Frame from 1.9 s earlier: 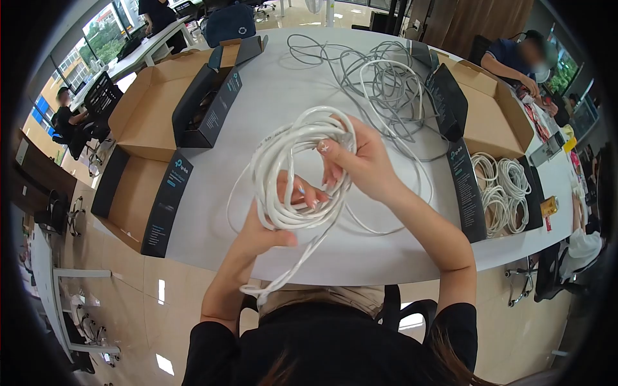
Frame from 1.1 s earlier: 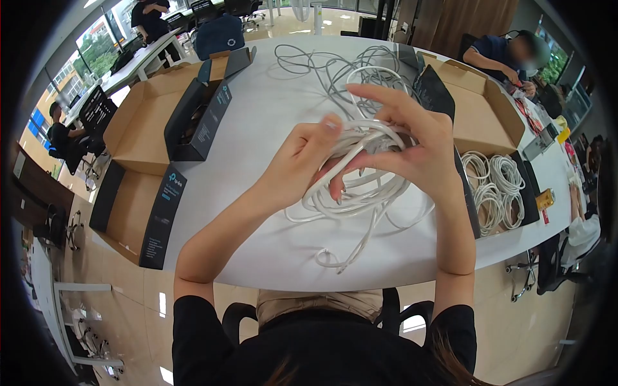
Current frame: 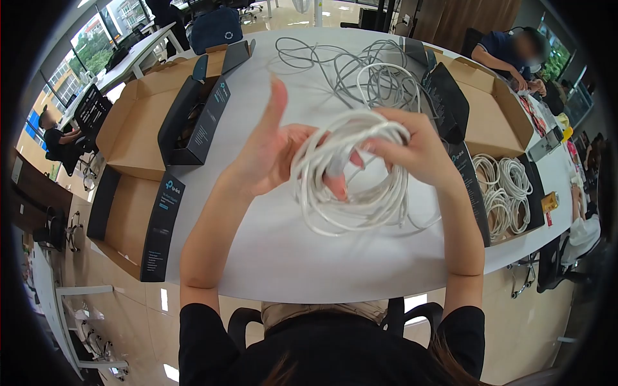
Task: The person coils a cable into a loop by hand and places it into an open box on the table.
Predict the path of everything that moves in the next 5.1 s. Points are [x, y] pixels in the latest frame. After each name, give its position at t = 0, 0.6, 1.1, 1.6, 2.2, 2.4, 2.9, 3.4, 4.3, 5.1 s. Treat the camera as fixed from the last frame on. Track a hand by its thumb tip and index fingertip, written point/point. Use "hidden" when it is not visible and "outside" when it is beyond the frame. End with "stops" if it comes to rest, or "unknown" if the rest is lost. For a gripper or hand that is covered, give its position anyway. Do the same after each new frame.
white ethernet cable: [351, 172] [322, 156] [213, 98] [131, 101] [159, 84] [209, 77] [205, 74] [201, 79] [191, 82] [316, 118]
left hand: [309, 101]/[352, 161] [289, 123]/[302, 147] [169, 73]/[184, 79] [111, 117]/[115, 110] [111, 85]/[124, 80] [143, 65]/[165, 60] [139, 65]/[164, 60] [154, 69]/[168, 63] [145, 69]/[154, 64] [259, 124]/[293, 137]
right hand: [364, 147]/[359, 135] [426, 91]/[417, 71] [498, 81]/[495, 68] [465, 89]/[459, 80] [423, 91]/[417, 81] [389, 90]/[382, 100] [390, 62]/[372, 65] [379, 82]/[365, 58] [386, 98]/[386, 111] [334, 142]/[326, 109]

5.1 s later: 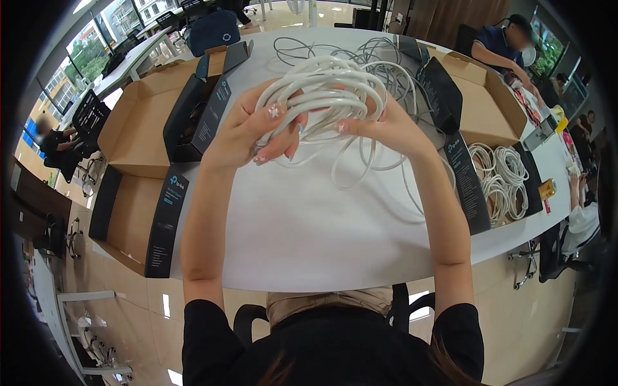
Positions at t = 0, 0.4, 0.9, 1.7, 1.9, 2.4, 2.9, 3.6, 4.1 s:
white ethernet cable: [323, 101] [325, 150] [346, 129] [305, 109] [296, 91] [338, 104] [351, 167] [306, 129] [202, 74]
left hand: [274, 102]/[303, 117] [248, 208]/[339, 171] [321, 119]/[344, 133] [259, 85]/[267, 116] [223, 68]/[242, 105] [283, 151]/[339, 173] [355, 153]/[359, 166] [282, 92]/[294, 125] [142, 60]/[151, 62]
right hand: [338, 124]/[329, 96] [338, 128]/[335, 123] [348, 111]/[350, 88] [398, 62]/[388, 75] [378, 74]/[355, 91] [361, 102]/[355, 101] [369, 149]/[370, 129] [415, 69]/[425, 49] [491, 60]/[501, 59]

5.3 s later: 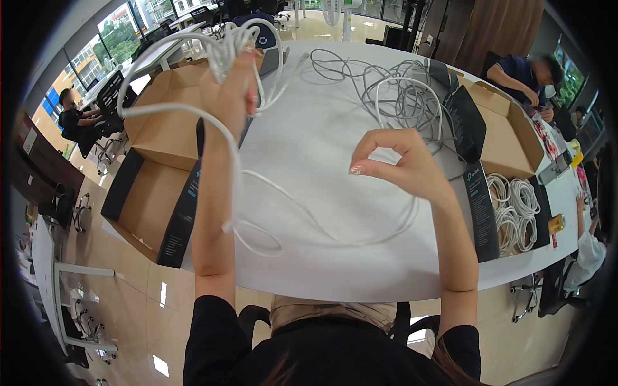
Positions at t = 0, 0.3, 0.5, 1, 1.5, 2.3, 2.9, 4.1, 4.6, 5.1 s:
white ethernet cable: [237, 63] [297, 79] [300, 79] [322, 99] [358, 117] [377, 110] [380, 185] [350, 135] [381, 110] [399, 146]
left hand: [251, 51]/[259, 64] [346, 105]/[325, 91] [342, 107]/[324, 81] [327, 112]/[322, 117] [284, 73]/[300, 98] [317, 98]/[337, 146] [349, 156]/[377, 181] [328, 111]/[345, 104] [345, 102]/[364, 95] [382, 185]/[412, 142]
right hand: [356, 187]/[352, 168] [305, 227]/[332, 152] [336, 228]/[360, 145] [460, 96]/[445, 89] [381, 119]/[359, 103] [432, 99]/[386, 98] [388, 175]/[383, 161] [457, 97]/[455, 93] [420, 110]/[420, 98] [412, 118]/[415, 97]

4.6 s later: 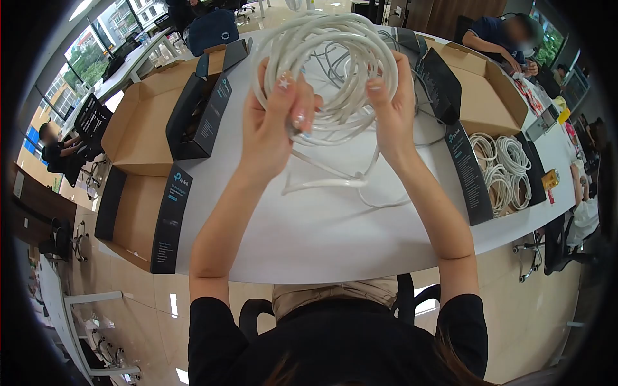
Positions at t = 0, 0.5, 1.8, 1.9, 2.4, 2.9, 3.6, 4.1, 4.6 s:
white ethernet cable: [326, 77] [354, 111] [250, 67] [241, 65] [161, 86] [161, 70] [253, 53] [230, 43] [311, 81]
left hand: [282, 76]/[305, 65] [335, 153]/[366, 104] [206, 55]/[223, 52] [203, 57]/[219, 55] [139, 94]/[143, 90] [126, 76]/[141, 66] [273, 70]/[260, 63] [247, 60]/[235, 59] [291, 73]/[303, 78]
right hand: [369, 70]/[373, 59] [367, 81]/[367, 59] [378, 64]/[351, 77] [410, 49]/[383, 57] [521, 68]/[515, 62] [446, 60]/[445, 54] [270, 207]/[256, 160] [379, 54]/[361, 64] [399, 52]/[377, 49]

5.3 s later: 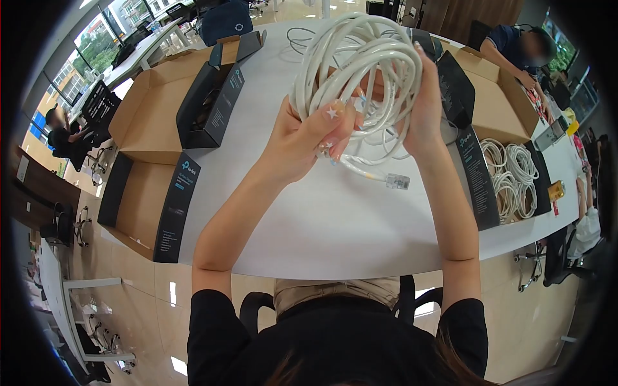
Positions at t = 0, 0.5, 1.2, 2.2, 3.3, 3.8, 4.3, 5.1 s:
white ethernet cable: [357, 82] [366, 149] [375, 187] [365, 124] [452, 90] [401, 87] [351, 153] [348, 113]
left hand: [336, 107]/[361, 97] [319, 265]/[372, 240] [363, 243]/[390, 215] [280, 179]/[346, 158] [257, 307]/[235, 289] [274, 324]/[259, 342] [364, 142]/[354, 145] [310, 58]/[316, 91]
right hand: [428, 47]/[364, 55] [445, 72]/[395, 100] [373, 173]/[400, 156] [506, 208]/[381, 59] [515, 76]/[492, 89] [433, 72]/[427, 70] [349, 155]/[362, 118] [398, 77]/[389, 66]

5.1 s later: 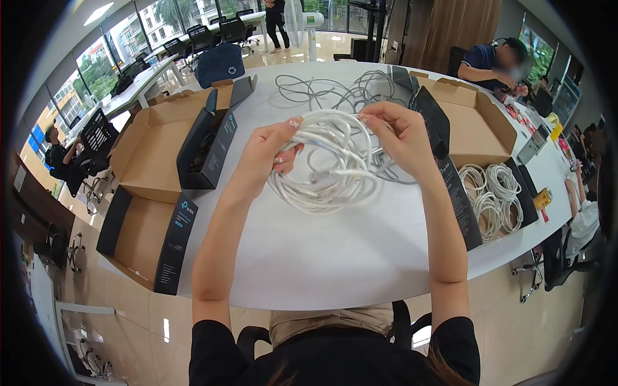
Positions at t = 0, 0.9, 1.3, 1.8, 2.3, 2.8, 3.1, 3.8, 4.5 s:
white ethernet cable: [325, 161] [328, 180] [328, 185] [300, 144] [282, 129] [310, 132] [332, 130] [349, 192] [290, 116]
left hand: [292, 116]/[298, 143] [324, 174]/[331, 186] [339, 190]/[339, 161] [266, 135]/[278, 115] [245, 107]/[253, 111] [274, 118]/[287, 119] [314, 145]/[319, 138] [340, 203]/[346, 171] [248, 103]/[262, 106]
right hand: [368, 125]/[361, 115] [342, 160]/[344, 143] [348, 163]/[343, 146] [353, 159]/[338, 149] [371, 106]/[360, 122] [371, 115]/[328, 115] [366, 112]/[352, 118] [345, 190]/[350, 167] [383, 125]/[377, 136]

